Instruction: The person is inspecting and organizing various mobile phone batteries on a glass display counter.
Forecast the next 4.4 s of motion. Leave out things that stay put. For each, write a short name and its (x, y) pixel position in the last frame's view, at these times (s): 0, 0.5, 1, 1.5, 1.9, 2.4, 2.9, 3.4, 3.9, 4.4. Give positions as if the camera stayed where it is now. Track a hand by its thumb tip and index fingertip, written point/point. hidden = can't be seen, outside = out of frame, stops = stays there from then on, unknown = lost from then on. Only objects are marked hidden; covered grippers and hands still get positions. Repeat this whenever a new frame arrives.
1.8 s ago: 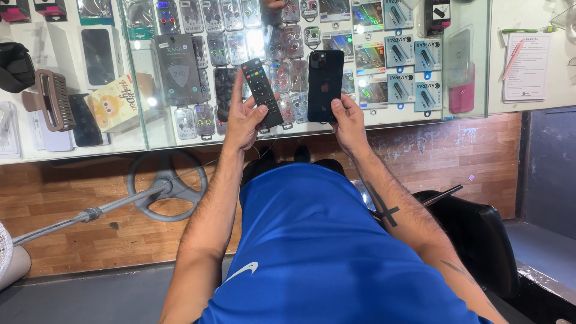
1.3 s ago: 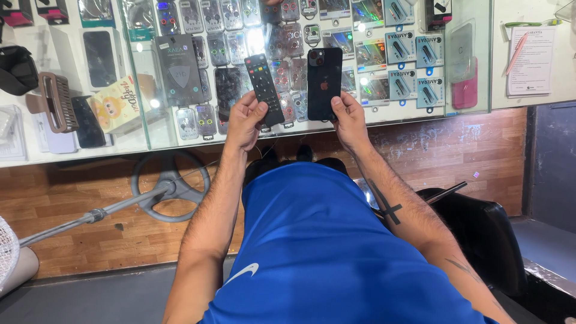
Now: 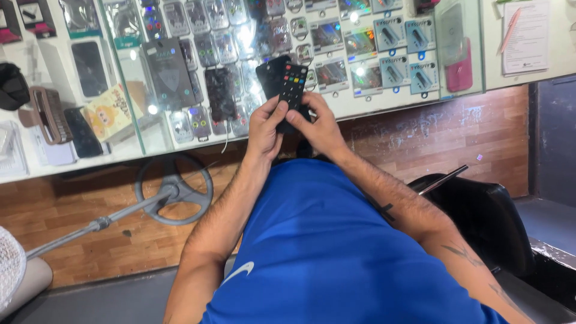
black remote control: (292, 92) (334, 74) (332, 76) (330, 74) (329, 75) (328, 73) (328, 72) (327, 71) (335, 70) (327, 62)
black iPhone: (273, 81) (264, 92) (249, 93) (250, 91) (251, 91) (250, 89) stops
left hand: (284, 100)/(287, 92) (266, 98)/(257, 76) (249, 97)/(215, 73) (252, 99)/(228, 74) (253, 98)/(232, 74) stops
right hand: (289, 112)/(296, 106) (334, 85)/(328, 80) (333, 87)/(330, 84) (333, 86)/(329, 80) (333, 86)/(330, 81) (331, 85)/(328, 79) (329, 86)/(328, 78) (327, 86)/(328, 74) (339, 85)/(344, 66) (319, 84)/(337, 61)

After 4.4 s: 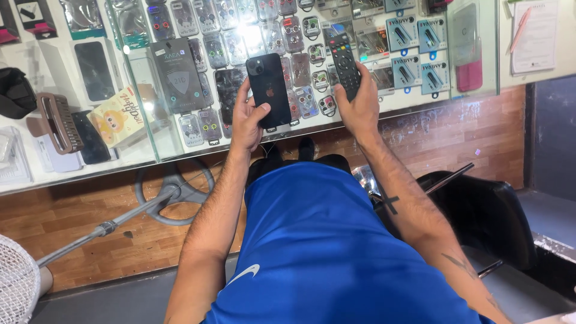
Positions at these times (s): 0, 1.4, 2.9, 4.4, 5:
black iPhone: (269, 90) (458, 52) hidden hidden (544, 36)
long black ICLOUD.VM card: hidden hidden hidden outside (234, 14)
left hand: (268, 104)/(251, 76) (448, 113)/(436, 55) (286, 102)/(281, 94) outside (242, 15)/(234, 27)
right hand: (338, 89)/(357, 65) (448, 90)/(482, 56) (564, 20)/outside (323, 85)/(324, 79) (337, 79)/(336, 73)

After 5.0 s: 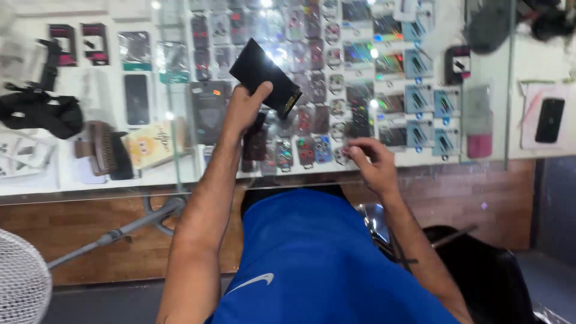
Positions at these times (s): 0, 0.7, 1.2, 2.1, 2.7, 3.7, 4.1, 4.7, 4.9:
black remote control: (359, 117) (358, 122) (477, 81) (487, 88) stops
long black ICLOUD.VM card: (265, 77) (304, 122) (306, 125) (320, 127) (323, 130) (333, 127) (331, 127) (324, 128) (324, 128)
small black notched piece: hidden hidden hidden hidden hidden (285, 144) (288, 145) (269, 147) (269, 147)
left hand: (272, 82)/(263, 86) (305, 141)/(286, 127) (301, 144)/(294, 139) (292, 154)/(300, 146) (302, 152)/(310, 150) (280, 143)/(270, 133) (281, 146)/(269, 128) (77, 111)/(69, 105) outside
right hand: (350, 147)/(349, 141) (353, 147)/(364, 125) (466, 105)/(489, 91) (324, 142)/(322, 142) (329, 147)/(328, 147) (340, 138)/(348, 131) (337, 138)/(349, 138) (350, 122)/(357, 134) (361, 127)/(363, 127)

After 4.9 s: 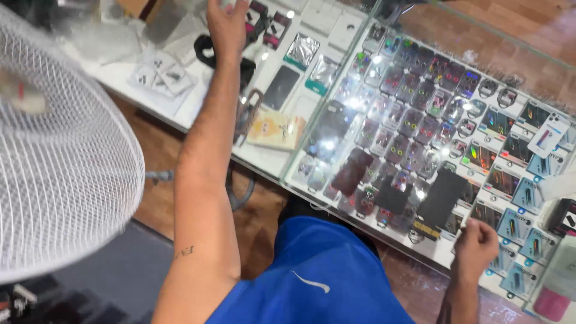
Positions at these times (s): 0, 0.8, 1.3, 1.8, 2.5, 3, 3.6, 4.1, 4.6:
long black ICLOUD.VM card: (438, 203) (438, 203) (438, 203) (436, 200) (433, 197) (421, 183) (413, 188) stops
long black ICLOUD.VM card: hidden outside (302, 14) (451, 207) (467, 220) (448, 201) stops
small black notched piece: hidden hidden (322, 60) (378, 101) (378, 101) (378, 101) (387, 103) (477, 151) (472, 152)
left hand: (244, 1)/outside outside (307, 16)/(302, 9) (445, 209)/(446, 168) (413, 228)/(429, 224) (403, 218)/(415, 213) (377, 115)/(393, 101) (463, 153)/(477, 157) (410, 152)/(419, 143)
right hand: (472, 221)/(472, 223) (468, 239)/(472, 240) (470, 234)/(470, 233) (476, 242)/(478, 223) (478, 238)/(482, 232) (456, 217)/(460, 219) (478, 233)/(471, 233) (477, 237)/(473, 233) (468, 238)/(470, 234)

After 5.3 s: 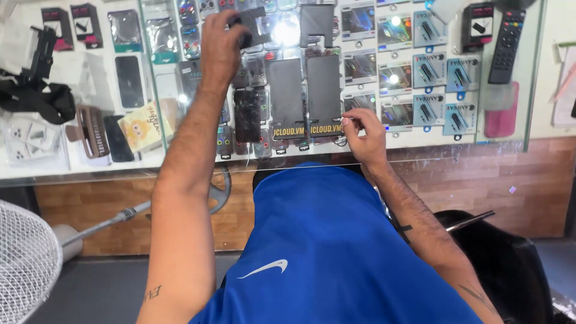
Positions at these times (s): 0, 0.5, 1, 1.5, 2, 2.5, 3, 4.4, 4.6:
small black notched piece: (252, 28) (259, 29) (282, 28) (281, 28) (275, 35) stops
left hand: (246, 37)/(248, 33) (264, 34)/(255, 2) (269, 37)/(270, 29) (290, 60)/(279, 31) (289, 67)/(275, 38) (272, 67)/(259, 44) outside outside outside
right hand: (346, 119)/(344, 117) (349, 117)/(346, 114) (347, 116)/(345, 114) (338, 78)/(338, 65) (315, 67)/(323, 46) (344, 50)/(349, 29) (204, 139)/(198, 126) (189, 136)/(187, 124) (196, 137)/(191, 126)

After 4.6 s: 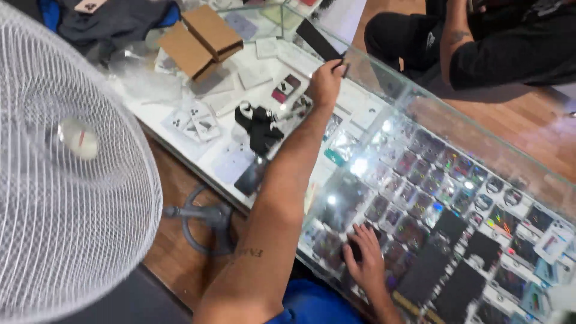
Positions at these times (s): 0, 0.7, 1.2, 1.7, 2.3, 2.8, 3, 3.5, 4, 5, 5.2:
long black ICLOUD.VM card: (321, 45) (458, 271) (448, 279) (452, 282) outside (481, 319) outside stops
small black notched piece: hidden hidden hidden hidden (375, 251) (384, 262) (400, 282) outside (519, 284) (510, 268) (510, 268)
long black ICLOUD.VM card: hidden hidden hidden hidden hidden hidden hidden hidden hidden (322, 90) (314, 79)
left hand: (342, 67)/(339, 61) (444, 316)/(450, 311) outside/(461, 299) (406, 290)/(426, 293) (384, 255)/(385, 244) (389, 272)/(390, 262) (408, 293)/(410, 279) outside outside (314, 94)/(307, 91) (315, 74)/(305, 67)
right hand: (346, 247)/(348, 236) (482, 302)/(456, 283) (462, 305)/(449, 303) (467, 317)/(457, 313) outside outside outside outside (545, 302)/(549, 296) outside outside

